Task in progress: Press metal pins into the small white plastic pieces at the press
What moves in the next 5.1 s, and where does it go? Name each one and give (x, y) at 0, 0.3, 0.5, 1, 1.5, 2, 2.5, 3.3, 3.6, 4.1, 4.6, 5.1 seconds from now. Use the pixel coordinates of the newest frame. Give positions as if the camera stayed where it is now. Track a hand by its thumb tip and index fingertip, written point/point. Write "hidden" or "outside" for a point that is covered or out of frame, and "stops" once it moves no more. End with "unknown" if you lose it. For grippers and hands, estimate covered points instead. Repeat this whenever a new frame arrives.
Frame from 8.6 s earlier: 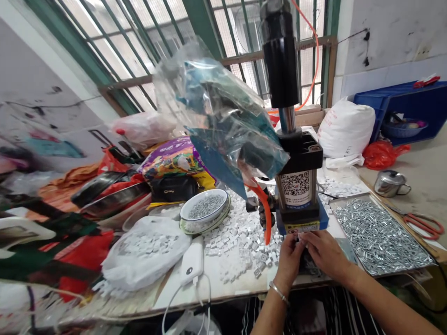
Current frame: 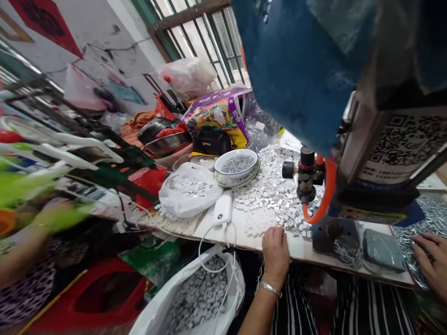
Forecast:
small white plastic piece: hidden hidden hidden hidden hidden hidden hidden (304, 232) (314, 238) (339, 251) (340, 248) (336, 220)
small metal pin: hidden hidden hidden hidden hidden (398, 251) (352, 249) (356, 256) (348, 258) (345, 250) (341, 245) hidden
left hand: (282, 234)/(286, 234) (312, 224)/(312, 224) (334, 219)/(334, 222) (334, 251)/(342, 247) (340, 251)/(348, 255) (340, 248)/(348, 254) (345, 249)/(346, 253) (307, 234)/(310, 231) (302, 225)/(307, 225) (343, 259)/(339, 249) (344, 253)/(340, 251) (334, 224)/(334, 219)
right hand: (412, 248)/(410, 240) (410, 243)/(407, 236) (408, 241)/(406, 234) (412, 240)/(410, 242) (434, 241)/(428, 240) (400, 252)/(399, 256) (358, 249)/(351, 255) (359, 262)/(353, 261) (356, 265)/(348, 263) (350, 255)/(345, 258) (352, 263)/(337, 247) (355, 238)/(349, 231)

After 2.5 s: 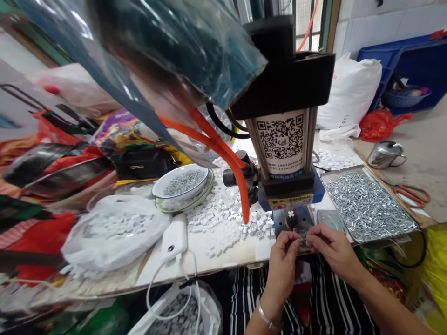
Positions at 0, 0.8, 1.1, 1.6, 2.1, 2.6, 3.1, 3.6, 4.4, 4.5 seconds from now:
small white plastic piece: hidden (267, 237) (276, 240) (294, 245) (295, 241) (290, 216) stops
small metal pin: (306, 238) (310, 243) (304, 247) (298, 242) (295, 238) hidden hidden hidden hidden hidden
left hand: (301, 240)/(302, 244) (270, 238)/(273, 234) (266, 231)/(270, 228) (298, 251)/(295, 242) (298, 244)/(296, 244) (290, 220)/(289, 216) (295, 216)/(293, 213) stops
right hand: (309, 237)/(307, 243) (313, 247)/(309, 248) (310, 251)/(305, 251) (303, 245)/(299, 249) (306, 251)/(291, 242) (306, 227)/(302, 223) (296, 214)/(292, 211) (293, 217)/(284, 214) (312, 224)/(301, 217) (323, 230)/(315, 225)

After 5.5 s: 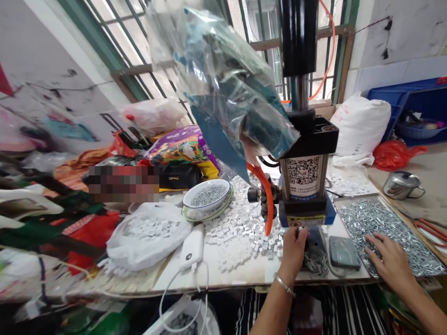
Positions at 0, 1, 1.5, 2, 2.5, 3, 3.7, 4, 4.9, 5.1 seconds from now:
left hand: (307, 227)/(308, 235) (304, 243)/(301, 250) (309, 271)/(314, 268) (313, 265)/(317, 270) (328, 272)/(331, 259) (325, 273)/(325, 252) (315, 269)/(315, 252) (316, 273)/(317, 253) (305, 272)/(315, 259) (306, 271)/(314, 266)
right hand: (368, 249)/(365, 239) (367, 248)/(365, 240) (370, 248)/(369, 244) (372, 247)/(372, 248) stops

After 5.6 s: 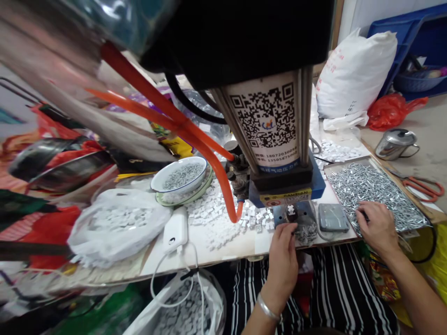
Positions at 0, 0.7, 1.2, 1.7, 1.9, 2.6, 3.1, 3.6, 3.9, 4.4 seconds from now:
small metal pin: hidden hidden hidden hidden (337, 222) (302, 239) (303, 241) (312, 236) (310, 241) (296, 240)
left hand: (291, 239)/(301, 229) (297, 242)/(305, 237) (294, 244)/(299, 238) (300, 243)/(305, 244) (302, 241)/(303, 240) (305, 246)/(300, 247) (306, 246)/(300, 246) (273, 237)/(279, 235) (269, 231)/(276, 226) (285, 241)/(284, 233)
right hand: (357, 212)/(356, 212) (357, 211)/(357, 212) (358, 212)/(357, 213) (364, 210)/(363, 210) (342, 222)/(340, 223) (310, 237)/(307, 243) (308, 238)/(306, 242) (320, 243)/(317, 244) (318, 246)/(315, 247) (305, 245)/(301, 247)

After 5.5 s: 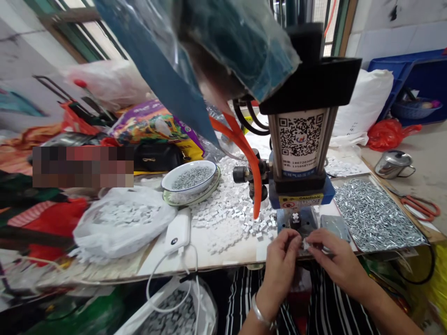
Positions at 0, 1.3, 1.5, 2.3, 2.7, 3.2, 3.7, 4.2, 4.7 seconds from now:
small white plastic piece: (305, 245) (293, 213) (294, 214) (294, 215) (297, 223) hidden hidden hidden hidden
small metal pin: hidden hidden hidden hidden hidden hidden hidden (356, 230) (308, 247)
left hand: (299, 237)/(301, 238) (299, 217)/(297, 216) (297, 217)/(298, 214) (299, 214)/(298, 212) (298, 211)/(299, 215) (288, 214)/(288, 219) (303, 256)/(301, 254) (300, 245)/(300, 250) (304, 243)/(301, 246)
right hand: (312, 248)/(306, 244) (303, 218)/(291, 214) (316, 225)/(305, 216) (351, 235)/(344, 227) (356, 228)/(354, 223) (359, 225)/(358, 226) (363, 218)/(365, 222) (356, 217)/(358, 223) (313, 245)/(309, 250)

